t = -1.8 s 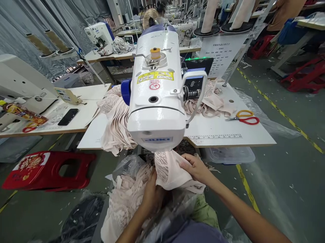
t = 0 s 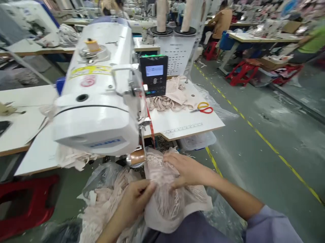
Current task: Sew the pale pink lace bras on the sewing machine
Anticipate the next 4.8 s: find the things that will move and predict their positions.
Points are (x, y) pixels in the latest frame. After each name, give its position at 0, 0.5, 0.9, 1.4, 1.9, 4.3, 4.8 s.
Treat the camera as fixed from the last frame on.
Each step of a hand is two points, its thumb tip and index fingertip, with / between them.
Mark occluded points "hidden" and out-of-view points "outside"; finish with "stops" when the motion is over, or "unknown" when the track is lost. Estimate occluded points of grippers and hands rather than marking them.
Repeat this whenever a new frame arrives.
pale pink lace bra: (170, 190) (148, 171) (147, 169) (145, 170) (155, 167) (147, 168) (150, 164)
left hand: (156, 184)/(143, 197) (129, 158)/(123, 170) (126, 156)/(118, 167) (122, 157)/(111, 169) (116, 160)/(117, 159) (126, 150)/(120, 157) (157, 196)/(155, 176)
right hand: (168, 197)/(164, 172) (144, 152)/(156, 158) (142, 148)/(150, 155) (156, 177)/(149, 176) (166, 166)/(172, 173) (159, 155)/(156, 156) (163, 175)/(164, 179)

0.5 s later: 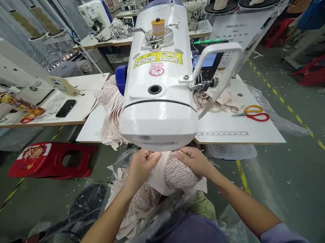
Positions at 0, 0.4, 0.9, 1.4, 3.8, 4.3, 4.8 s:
pale pink lace bra: (177, 173) (176, 171) (172, 170) (183, 170) (173, 167) (185, 169) (173, 169)
left hand: (159, 154)/(152, 163) (156, 150)/(147, 159) (152, 150)/(141, 159) (147, 152)/(148, 151) (156, 145)/(150, 150) (188, 206)/(191, 186) (158, 149)/(159, 151)
right hand: (174, 152)/(186, 160) (172, 147)/(178, 156) (182, 180)/(173, 175) (197, 174)/(200, 181) (187, 157)/(182, 156) (199, 186)/(196, 189) (169, 151)/(177, 159)

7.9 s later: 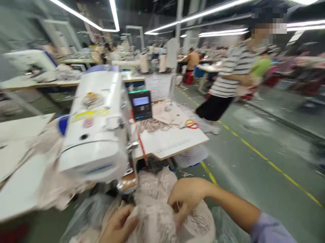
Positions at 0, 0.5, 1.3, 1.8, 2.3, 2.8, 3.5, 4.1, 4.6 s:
pale pink lace bra: (170, 221) (127, 214) (122, 189) (124, 195) (133, 191) (134, 205) (120, 186) (126, 190) (129, 189)
left hand: (148, 217)/(139, 229) (137, 199)/(136, 213) (119, 179)/(116, 183) (114, 180)/(111, 188) (105, 189)/(107, 190) (143, 214)/(136, 225) (119, 176)/(114, 182) (113, 180)/(112, 187) (114, 178)/(113, 183)
right hand: (172, 231)/(169, 214) (139, 198)/(147, 202) (131, 174)/(135, 178) (147, 204)/(148, 207) (156, 187)/(162, 194) (146, 208)/(154, 214) (130, 176)/(139, 178) (144, 173)/(136, 174) (151, 172)/(148, 171)

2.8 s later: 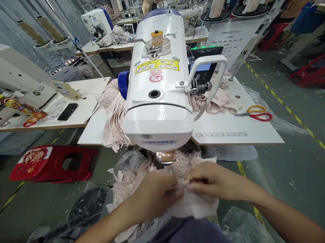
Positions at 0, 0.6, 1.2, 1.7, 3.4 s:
pale pink lace bra: (190, 196) (174, 168) (173, 168) (176, 166) (174, 170)
left hand: (180, 190)/(170, 195) (161, 146)/(156, 150) (154, 147)/(151, 152) (155, 146)/(153, 150) (148, 152)/(146, 152)
right hand: (187, 191)/(192, 198) (171, 151)/(177, 155) (184, 152)/(172, 148) (189, 153)/(184, 150) (174, 152)/(184, 158)

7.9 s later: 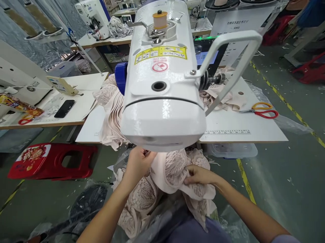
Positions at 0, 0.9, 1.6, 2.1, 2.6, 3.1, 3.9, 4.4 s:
pale pink lace bra: (174, 171) (177, 184) (171, 168) (171, 167) (171, 166) (184, 161) (167, 169) (167, 169)
left hand: (154, 150)/(141, 158) outside/(241, 228) (158, 146)/(152, 149) (152, 140)/(148, 143) (155, 143)/(151, 147) (152, 158)/(153, 154) (160, 150)/(155, 160) unknown
right hand: (184, 184)/(180, 181) (208, 233)/(210, 239) (173, 152)/(176, 153) (174, 151)/(176, 149) (186, 162)/(176, 157) (207, 146)/(201, 144) (170, 151)/(183, 158) (169, 150)/(179, 156)

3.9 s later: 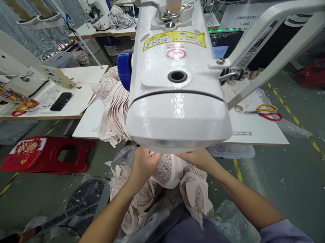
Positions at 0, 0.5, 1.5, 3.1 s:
pale pink lace bra: (196, 193) (196, 193) (196, 193) (221, 224)
pale pink lace bra: (169, 169) (169, 169) (173, 166) (186, 171)
right hand: (172, 150)/(185, 158) (171, 149)/(180, 156) (184, 157)/(190, 164) (230, 196)/(238, 204)

